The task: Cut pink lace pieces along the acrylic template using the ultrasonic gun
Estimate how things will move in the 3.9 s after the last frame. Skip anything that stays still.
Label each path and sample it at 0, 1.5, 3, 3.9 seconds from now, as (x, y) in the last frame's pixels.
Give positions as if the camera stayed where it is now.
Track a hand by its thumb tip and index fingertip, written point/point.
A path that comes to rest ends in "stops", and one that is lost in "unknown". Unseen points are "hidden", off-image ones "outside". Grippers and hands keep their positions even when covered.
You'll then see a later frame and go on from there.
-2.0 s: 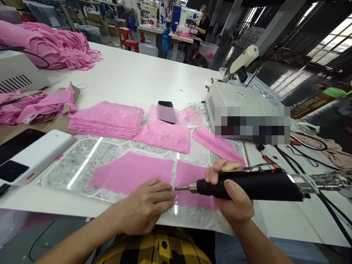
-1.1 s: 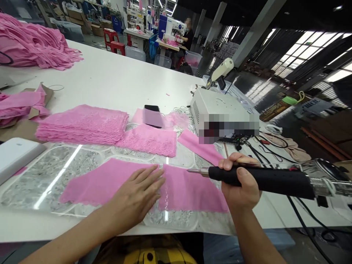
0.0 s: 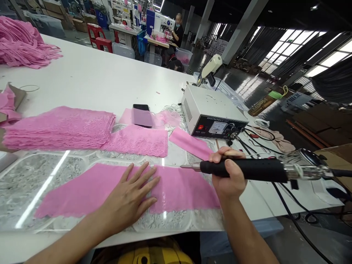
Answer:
black ultrasonic gun: (253, 169) (272, 174) (310, 198) (336, 218)
lined pink lace piece: (96, 190) (94, 188) (109, 180) (112, 177)
right hand: (226, 161)/(227, 158) (242, 164)/(244, 161) (271, 183)/(272, 180) (290, 198)/(291, 194)

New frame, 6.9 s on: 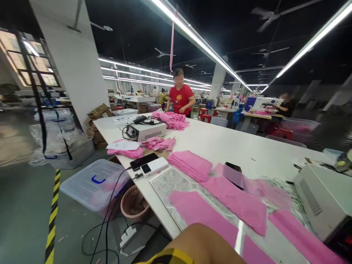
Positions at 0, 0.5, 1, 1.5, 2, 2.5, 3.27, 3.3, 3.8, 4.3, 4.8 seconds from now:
lined pink lace piece: (201, 210) (201, 210) (201, 210) (199, 216) (203, 215) (202, 217) (210, 149) (209, 147) (193, 156) (190, 157) (190, 157)
lined pink lace piece: (259, 254) (259, 254) (204, 222) (203, 225) (206, 222) (207, 225) (211, 149) (210, 146) (193, 156) (190, 157) (190, 157)

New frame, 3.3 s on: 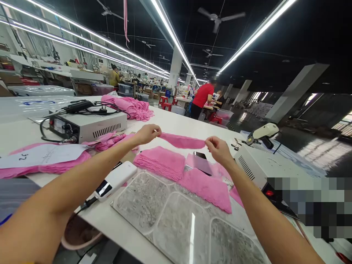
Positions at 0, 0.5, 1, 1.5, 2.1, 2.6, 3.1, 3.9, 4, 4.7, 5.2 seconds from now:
lined pink lace piece: (183, 142) (166, 155) (163, 156) stops
lined pink lace piece: (183, 142) (165, 154) (163, 155) stops
scalloped pink lace piece: hidden hidden hidden (212, 182) (204, 184) (204, 187) (182, 220) (189, 218) stops
scalloped pink lace piece: hidden hidden hidden hidden hidden hidden (210, 190) (201, 178) (202, 178) (217, 189) (269, 231)
left hand: (162, 136)/(161, 134) (157, 154)/(156, 155) (188, 184)/(186, 182) (201, 194)/(196, 184) (182, 179)/(183, 180) (174, 187)/(176, 188) unknown
right hand: (204, 142)/(205, 146) (197, 179)/(196, 181) (212, 194)/(212, 198) (211, 189)/(216, 196) (209, 199)/(209, 191) (216, 204)/(210, 203) (201, 228)/(195, 228) (196, 186)/(196, 191) (195, 186)/(196, 191) (217, 174)/(217, 178) (308, 248)/(307, 258)

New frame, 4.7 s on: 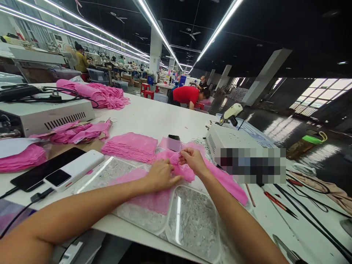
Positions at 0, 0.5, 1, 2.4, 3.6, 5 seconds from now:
scalloped pink lace piece: (179, 164) (217, 189) (220, 216) (219, 221) stops
sheer pink mesh piece: hidden hidden hidden hidden (219, 174) (218, 219)
sheer pink mesh piece: hidden hidden hidden hidden (219, 174) (218, 218)
left hand: (180, 175)/(171, 174) (193, 193)/(194, 192) (193, 215)/(196, 211) (199, 194)/(199, 195) (208, 168)/(207, 165) (194, 227)/(198, 222)
right hand: (178, 151)/(180, 155) (236, 193)/(236, 200) (236, 224)/(230, 219) (253, 224)/(246, 218) (236, 189)/(233, 192) (253, 245)/(241, 240)

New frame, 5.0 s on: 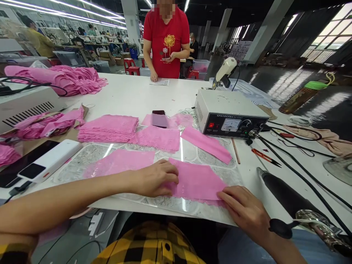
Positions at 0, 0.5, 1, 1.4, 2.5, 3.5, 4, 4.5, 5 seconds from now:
sheer pink mesh piece: (196, 181) (195, 179) (210, 180) (190, 170) (185, 168) (189, 169) (196, 186) (180, 186) (180, 186)
sheer pink mesh piece: (196, 180) (194, 178) (209, 179) (189, 170) (184, 167) (187, 168) (196, 183) (164, 158) (107, 183)
left hand: (172, 192)/(176, 188) (166, 184)/(166, 187) (204, 193)/(199, 195) (225, 194)/(222, 197) (229, 200)/(228, 201) (231, 194)/(226, 202) (223, 174)/(218, 179) (147, 137)/(143, 139) (111, 147)/(110, 151)
right hand: (227, 197)/(216, 195) (232, 199)/(222, 198) (243, 201)/(236, 196) (246, 202)/(241, 200) (238, 200)/(234, 203) (237, 200)/(232, 200) (236, 205)/(232, 198) (186, 165)/(186, 154) (137, 166)/(139, 163)

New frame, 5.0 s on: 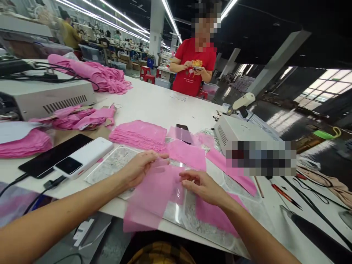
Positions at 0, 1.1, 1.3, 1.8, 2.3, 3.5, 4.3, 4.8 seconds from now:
sheer pink mesh piece: (217, 213) (217, 213) (217, 213) (217, 213) (217, 213) (217, 213) (223, 203) (224, 203)
sheer pink mesh piece: (151, 194) (155, 178) (158, 178) (156, 181) (157, 182) (156, 180) (147, 169) (147, 169)
left hand: (161, 157)/(157, 160) (126, 177)/(126, 180) (126, 171)/(126, 175) (116, 177)/(116, 181) (145, 165)/(148, 165) (141, 177)/(151, 166) (178, 200)/(197, 192) (198, 213)/(217, 203)
right hand: (180, 181)/(176, 177) (183, 174)/(180, 175) (187, 198)/(184, 202) (184, 201)/(182, 207) (181, 180)/(174, 179) (185, 171)/(180, 168) (245, 193)/(239, 190) (254, 208)/(247, 201)

